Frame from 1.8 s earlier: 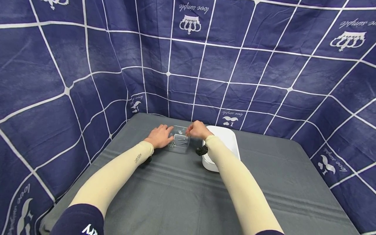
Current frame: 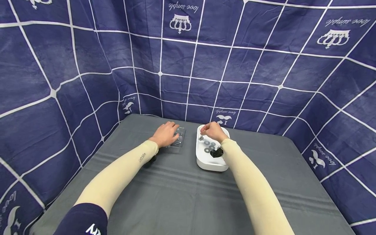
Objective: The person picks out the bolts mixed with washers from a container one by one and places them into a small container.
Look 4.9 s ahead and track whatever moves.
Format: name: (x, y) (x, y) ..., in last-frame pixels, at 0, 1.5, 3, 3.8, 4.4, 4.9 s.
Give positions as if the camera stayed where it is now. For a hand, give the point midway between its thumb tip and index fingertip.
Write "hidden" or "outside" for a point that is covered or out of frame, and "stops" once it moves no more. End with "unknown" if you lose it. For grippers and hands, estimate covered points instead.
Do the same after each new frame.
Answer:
left hand: (176, 130) (197, 134) stops
right hand: (199, 134) (210, 137) (208, 139) (203, 139) stops

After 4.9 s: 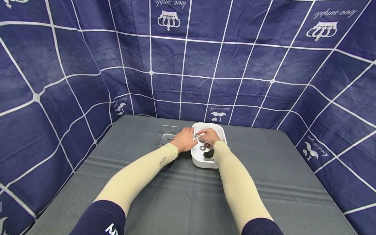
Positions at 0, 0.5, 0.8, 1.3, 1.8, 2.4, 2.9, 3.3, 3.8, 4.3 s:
left hand: (192, 134) (192, 134) (192, 135) (192, 134) (193, 134) (193, 136) (193, 136) (193, 135) (192, 134) (185, 130)

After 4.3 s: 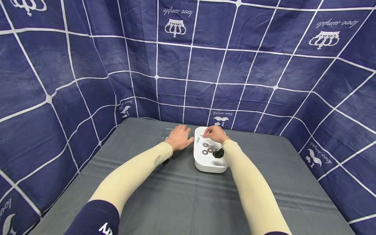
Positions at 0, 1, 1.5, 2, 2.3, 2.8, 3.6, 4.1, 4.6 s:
small silver bolt: (202, 136) (194, 128) (189, 127) (182, 128) (179, 128) (174, 130) (172, 137) (173, 140) (175, 145)
left hand: (189, 134) (173, 131) (166, 131) (164, 132) (162, 133) stops
right hand: (202, 137) (195, 129) (189, 129) (182, 129) (178, 130) (174, 131) (171, 139) (171, 140) (175, 136)

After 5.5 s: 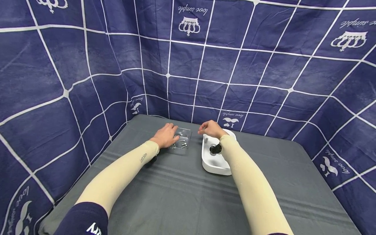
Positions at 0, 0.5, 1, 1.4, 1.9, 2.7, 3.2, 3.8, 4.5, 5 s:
left hand: (175, 132) (182, 130) (188, 131) (196, 131) (201, 133) (206, 136) stops
right hand: (197, 133) (204, 133) (209, 135) (213, 137) (215, 140) (214, 138) (213, 137) (210, 137) (207, 139) (207, 140)

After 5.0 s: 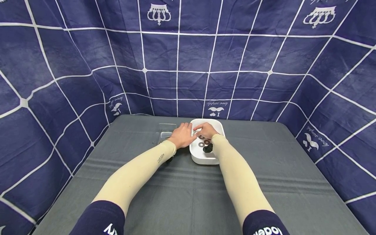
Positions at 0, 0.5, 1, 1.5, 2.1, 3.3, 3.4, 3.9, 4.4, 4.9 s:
small silver bolt: (194, 133) (194, 133) (194, 133) (194, 133) (196, 133) (197, 133) (197, 133) (197, 127) (196, 122) (192, 120)
left hand: (191, 131) (191, 130) (191, 131) (191, 131) (191, 131) (190, 131) (190, 131) (190, 131) (186, 128) (181, 125)
right hand: (193, 133) (192, 134) (193, 134) (192, 135) (194, 136) (197, 136) (198, 135) (198, 128) (196, 123) (192, 122)

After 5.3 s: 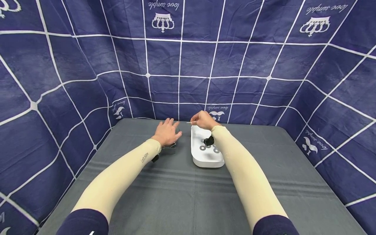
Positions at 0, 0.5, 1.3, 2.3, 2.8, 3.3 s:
small silver bolt: (189, 123) (182, 123) (173, 125) (168, 129) (166, 134) (169, 138)
left hand: (177, 127) (169, 129) (159, 131) stops
right hand: (189, 124) (182, 124) (173, 126) (168, 131) (166, 135) (166, 136)

